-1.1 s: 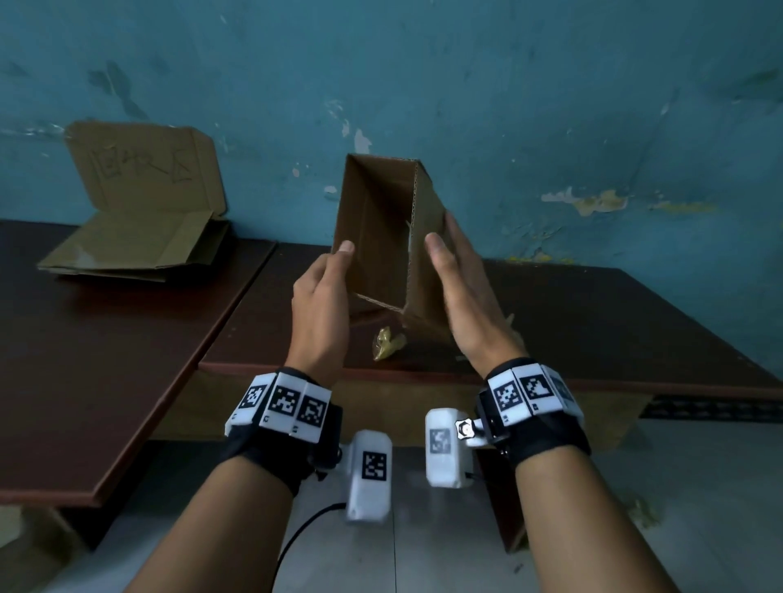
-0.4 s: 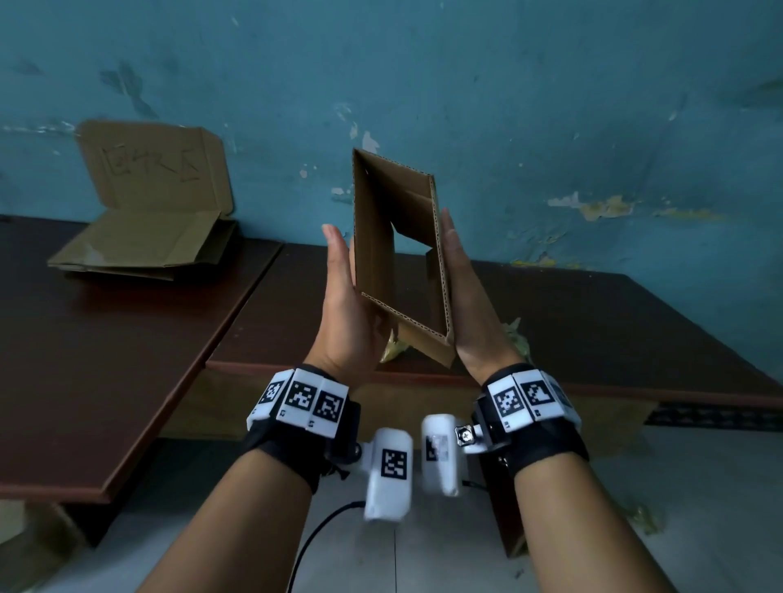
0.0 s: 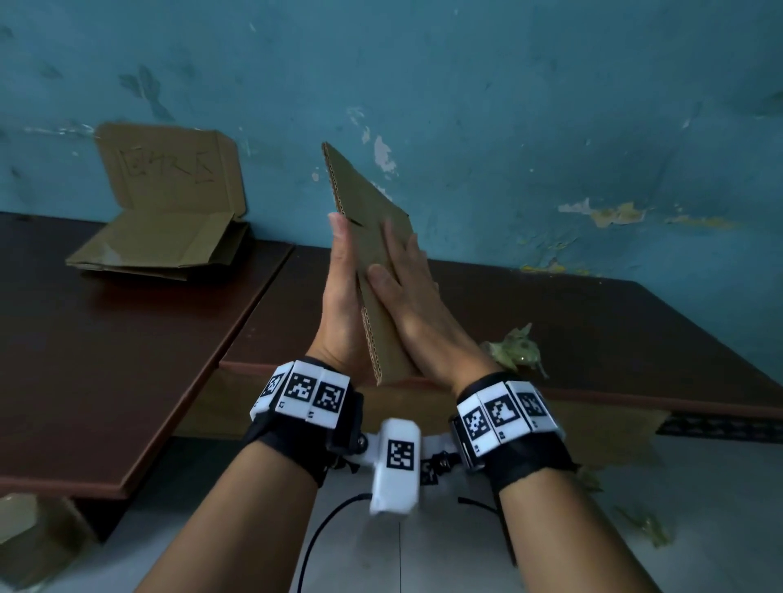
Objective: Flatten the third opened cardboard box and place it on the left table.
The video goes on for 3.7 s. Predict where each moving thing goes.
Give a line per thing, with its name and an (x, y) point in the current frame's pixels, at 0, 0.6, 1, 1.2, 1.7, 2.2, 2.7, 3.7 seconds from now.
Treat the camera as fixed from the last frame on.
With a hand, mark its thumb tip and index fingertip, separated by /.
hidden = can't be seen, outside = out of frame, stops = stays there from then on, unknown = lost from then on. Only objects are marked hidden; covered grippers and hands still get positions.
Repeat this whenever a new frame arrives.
small brown cardboard box: (371, 254) (333, 233) (238, 191) (191, 190) (146, 203) (147, 240) (173, 249) (175, 235)
left hand: (340, 217)/(398, 221) (309, 224)/(331, 216) (176, 167)/(193, 175) (132, 157)/(139, 180) (108, 217)/(84, 187) (126, 267)/(121, 256) (157, 271)/(153, 257) (168, 239)/(161, 242)
right hand: (372, 264)/(388, 216) (332, 228)/(341, 173) (277, 211)/(322, 145) (221, 211)/(267, 156) (144, 232)/(190, 208) (129, 280)/(174, 248) (175, 274)/(199, 254) (182, 258)/(207, 238)

